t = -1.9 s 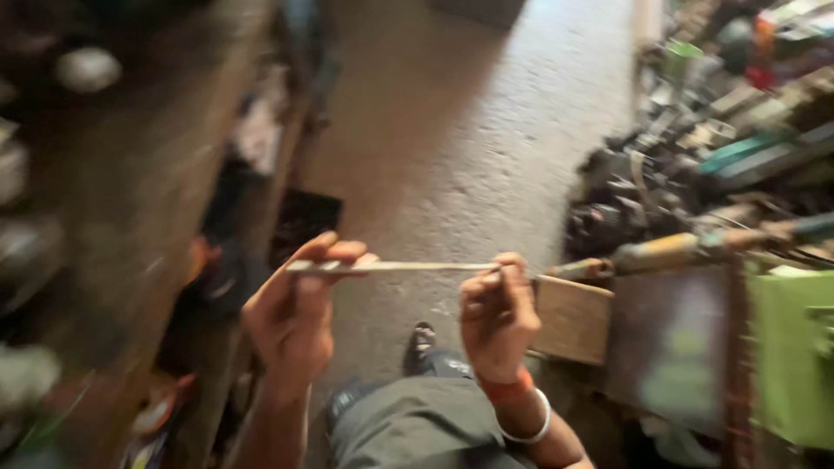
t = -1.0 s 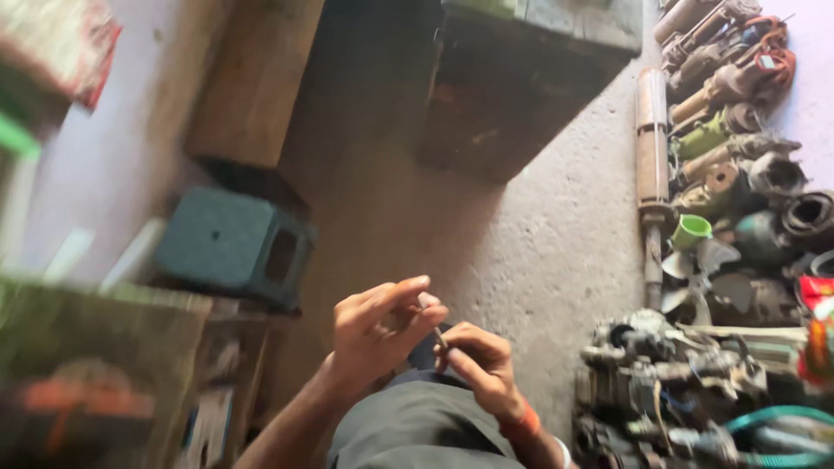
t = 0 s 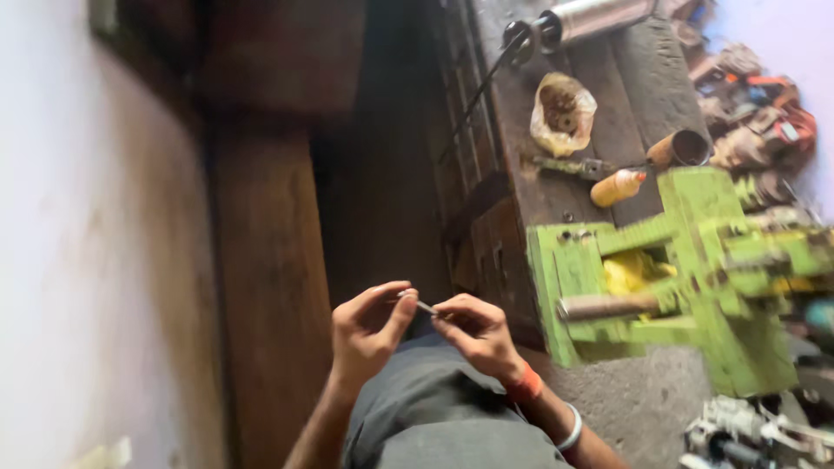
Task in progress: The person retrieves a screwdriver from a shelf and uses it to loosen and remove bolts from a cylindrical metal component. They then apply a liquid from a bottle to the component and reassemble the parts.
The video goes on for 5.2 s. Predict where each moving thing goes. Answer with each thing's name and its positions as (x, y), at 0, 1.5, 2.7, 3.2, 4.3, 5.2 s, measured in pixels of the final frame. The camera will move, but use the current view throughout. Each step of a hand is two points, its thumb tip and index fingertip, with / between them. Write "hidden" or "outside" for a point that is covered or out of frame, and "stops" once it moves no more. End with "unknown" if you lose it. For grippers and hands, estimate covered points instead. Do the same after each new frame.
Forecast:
thin flat-tipped metal rod (screwdriver): (424, 306) (491, 71) (508, 67) (518, 30) (474, 33) (487, 35)
steel cylindrical motor housing: (599, 16) outside outside outside outside outside
rusty round end cap with bolts: (517, 42) outside outside outside outside (465, 18)
left hand: (412, 300)/(407, 283) (500, 26)/(511, 27) outside/(572, 2) (523, 7)/(541, 38) (480, 19)/(484, 43) (477, 30)/(481, 60)
right hand: (439, 323)/(436, 313) (490, 69)/(493, 76) (501, 51)/(509, 61) (493, 7)/(516, 29) (454, 20)/(470, 29) (479, 38)/(486, 41)

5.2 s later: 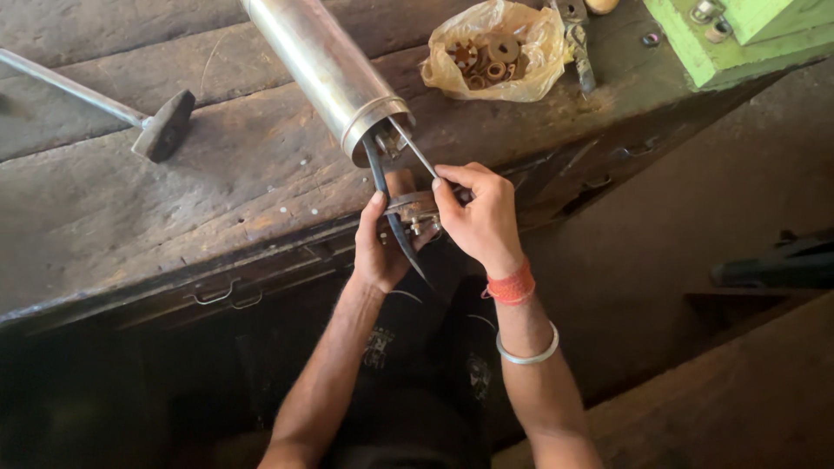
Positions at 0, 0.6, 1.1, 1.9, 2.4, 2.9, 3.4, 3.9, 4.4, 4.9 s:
thin flat-tipped metal rod (screwdriver): (427, 165) (432, 166) (424, 169) (434, 194) (418, 199) (405, 184) (407, 196) (409, 202) (401, 201) (401, 201)
steel cylindrical motor housing: (319, 59) (320, 58) (321, 59) (312, 59) (297, 66) (295, 69) (298, 65) (298, 68) (313, 88) (318, 98)
right hand: (437, 178)/(438, 167) (439, 176)/(440, 167) (428, 174)/(429, 169) (407, 184)/(412, 169) (393, 188)/(403, 171) (398, 185)/(406, 178) (393, 197)/(399, 173) (437, 230)/(442, 228) (422, 234)/(430, 233) (426, 232)/(432, 219)

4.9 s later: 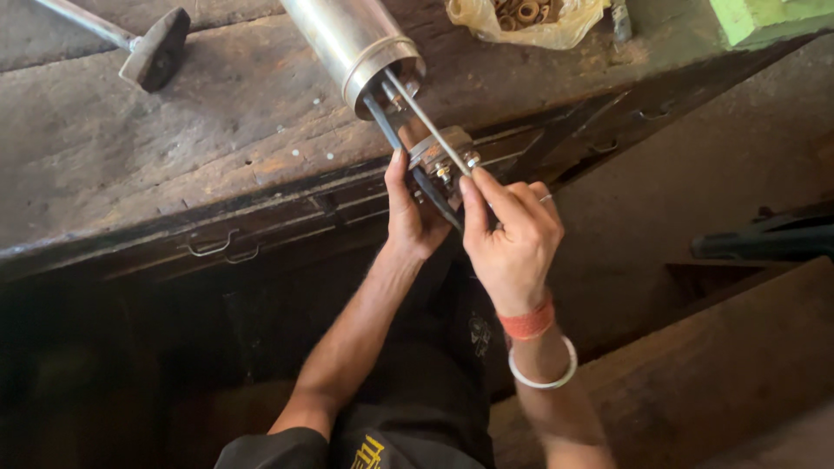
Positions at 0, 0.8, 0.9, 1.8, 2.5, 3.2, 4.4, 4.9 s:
thin flat-tipped metal rod (screwdriver): (443, 143) (495, 245) (496, 251) (422, 210) (390, 196) (392, 195) (384, 201) (385, 200)
steel cylindrical motor housing: (344, 26) (322, 34) (322, 35) (312, 43) (313, 52) (314, 57) (311, 49) (307, 44)
rusty round end cap with bolts: (439, 152) (431, 152) (430, 153) (412, 171) (388, 165) (391, 176) stops
left hand: (392, 149)/(453, 137) (379, 154)/(446, 141) (376, 154)/(448, 143) (359, 178)/(436, 148) (337, 175)/(412, 136) (342, 180)/(416, 147) (327, 184)/(415, 144) (334, 177)/(420, 149)
right hand: (467, 178)/(476, 165) (518, 291)/(528, 285) (512, 297)/(522, 291) (452, 259)/(446, 249) (409, 226)/(415, 211) (406, 226)/(413, 210) (399, 226)/(403, 220) (393, 223)/(402, 221)

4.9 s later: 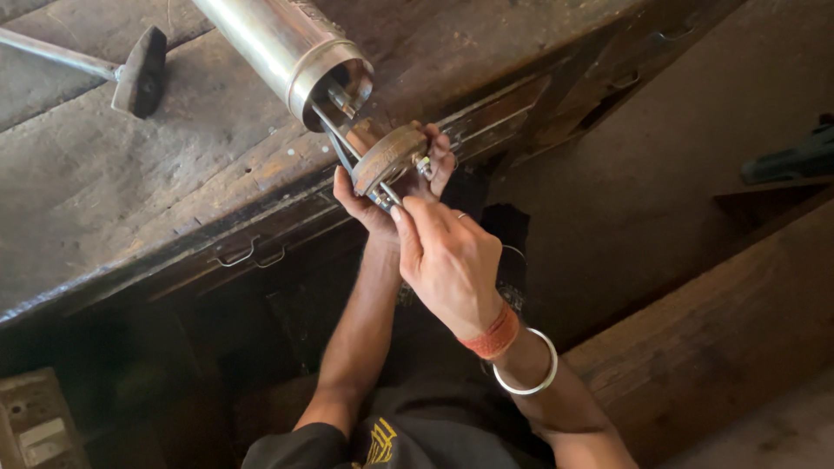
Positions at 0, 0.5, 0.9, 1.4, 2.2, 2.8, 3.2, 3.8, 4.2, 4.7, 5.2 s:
thin flat-tipped metal rod (screwdriver): (383, 186) (386, 176) (394, 168) (389, 178) (385, 184) (380, 185) (381, 190) (402, 205) (417, 261) (543, 265) (355, 204)
steel cylindrical motor housing: (278, 36) (286, 30) (289, 33) (284, 32) (285, 31) (281, 38) (276, 38) (275, 38) (266, 53) stops
rusty round end cap with bolts: (390, 159) (392, 159) (404, 147) (399, 153) (396, 165) (394, 163) (394, 168) (397, 173) (401, 180) (391, 179) (378, 185)
left hand: (333, 171)/(417, 124) (327, 171)/(406, 145) (358, 163)/(418, 124) (356, 164)/(409, 114) (355, 164)/(406, 131) (347, 167)/(399, 123) (346, 172)/(400, 127) (359, 175)/(397, 135) (362, 177)/(397, 155) (379, 177)/(371, 158) (384, 182)/(370, 166)
right hand: (395, 209)/(404, 205) (400, 203)/(411, 205) (415, 184)/(418, 208) (403, 198)/(413, 202) (403, 206)/(409, 202) (401, 206)/(410, 217) (399, 213)/(409, 213) (439, 249)/(443, 248) (440, 312)/(434, 304) (507, 339)/(495, 304) (395, 236)/(389, 214)

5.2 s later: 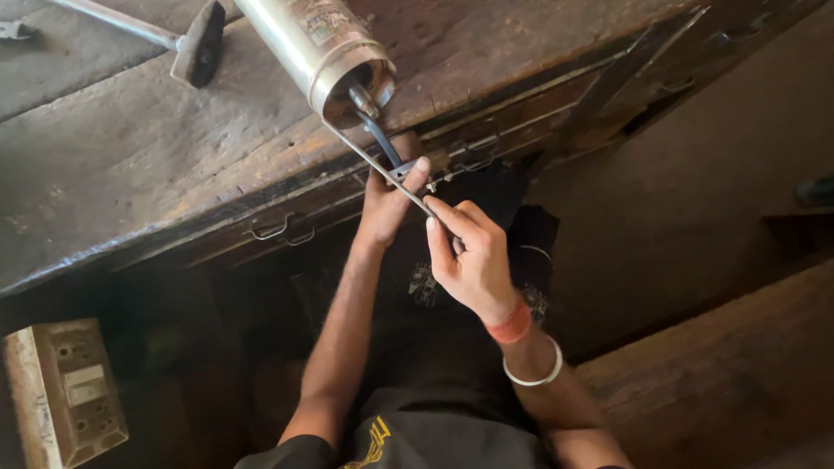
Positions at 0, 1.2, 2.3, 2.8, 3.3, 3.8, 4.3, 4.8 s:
thin flat-tipped metal rod (screwdriver): (394, 181) (394, 173) (397, 183) (403, 193) (404, 198) (402, 199) (463, 243) (468, 171)
left hand: (421, 165)/(407, 150) (347, 132)/(357, 124) (354, 144)/(377, 132) (361, 147)/(376, 138) (369, 155)/(382, 144) (370, 151)/(381, 162) (367, 168)/(376, 147) (425, 262)/(426, 245)
right hand: (431, 216)/(427, 194) (416, 210)/(415, 191) (418, 231)/(428, 214) (438, 262)/(456, 259) (446, 254)/(448, 289) (450, 250)/(459, 280) (545, 297)/(534, 289) (439, 214)/(434, 202)

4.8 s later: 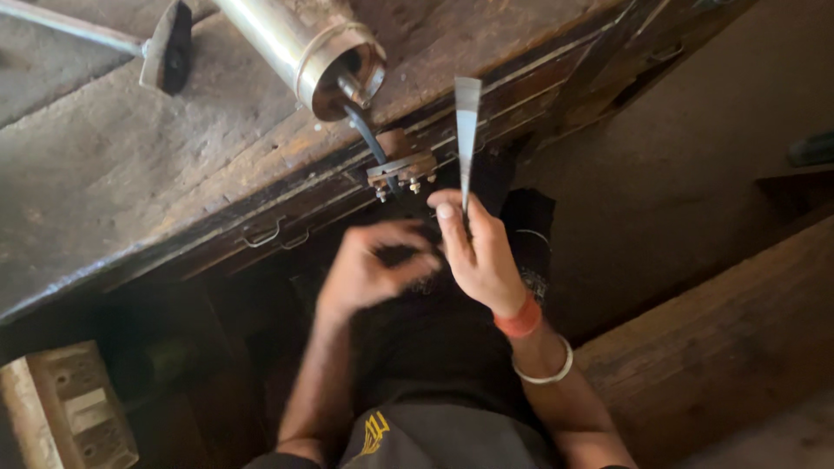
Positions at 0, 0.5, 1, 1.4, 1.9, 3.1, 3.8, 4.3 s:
thin flat-tipped metal rod (screwdriver): (465, 163) (382, 181) (383, 173) (390, 170) (391, 171) (391, 181) (396, 170) (387, 179)
left hand: (428, 260)/(427, 242) (337, 124)/(358, 115) (330, 122)/(350, 113) (335, 117)/(354, 111) (358, 147)/(372, 133) (362, 154)/(376, 138) (367, 141)/(384, 144) (369, 162)/(382, 149)
right hand: (439, 210)/(432, 198) (402, 223)/(402, 192) (411, 212)/(409, 189) (414, 204)/(417, 187) (407, 207)/(418, 184) (417, 213)/(425, 214) (425, 207)/(437, 193) (412, 216)/(420, 213)

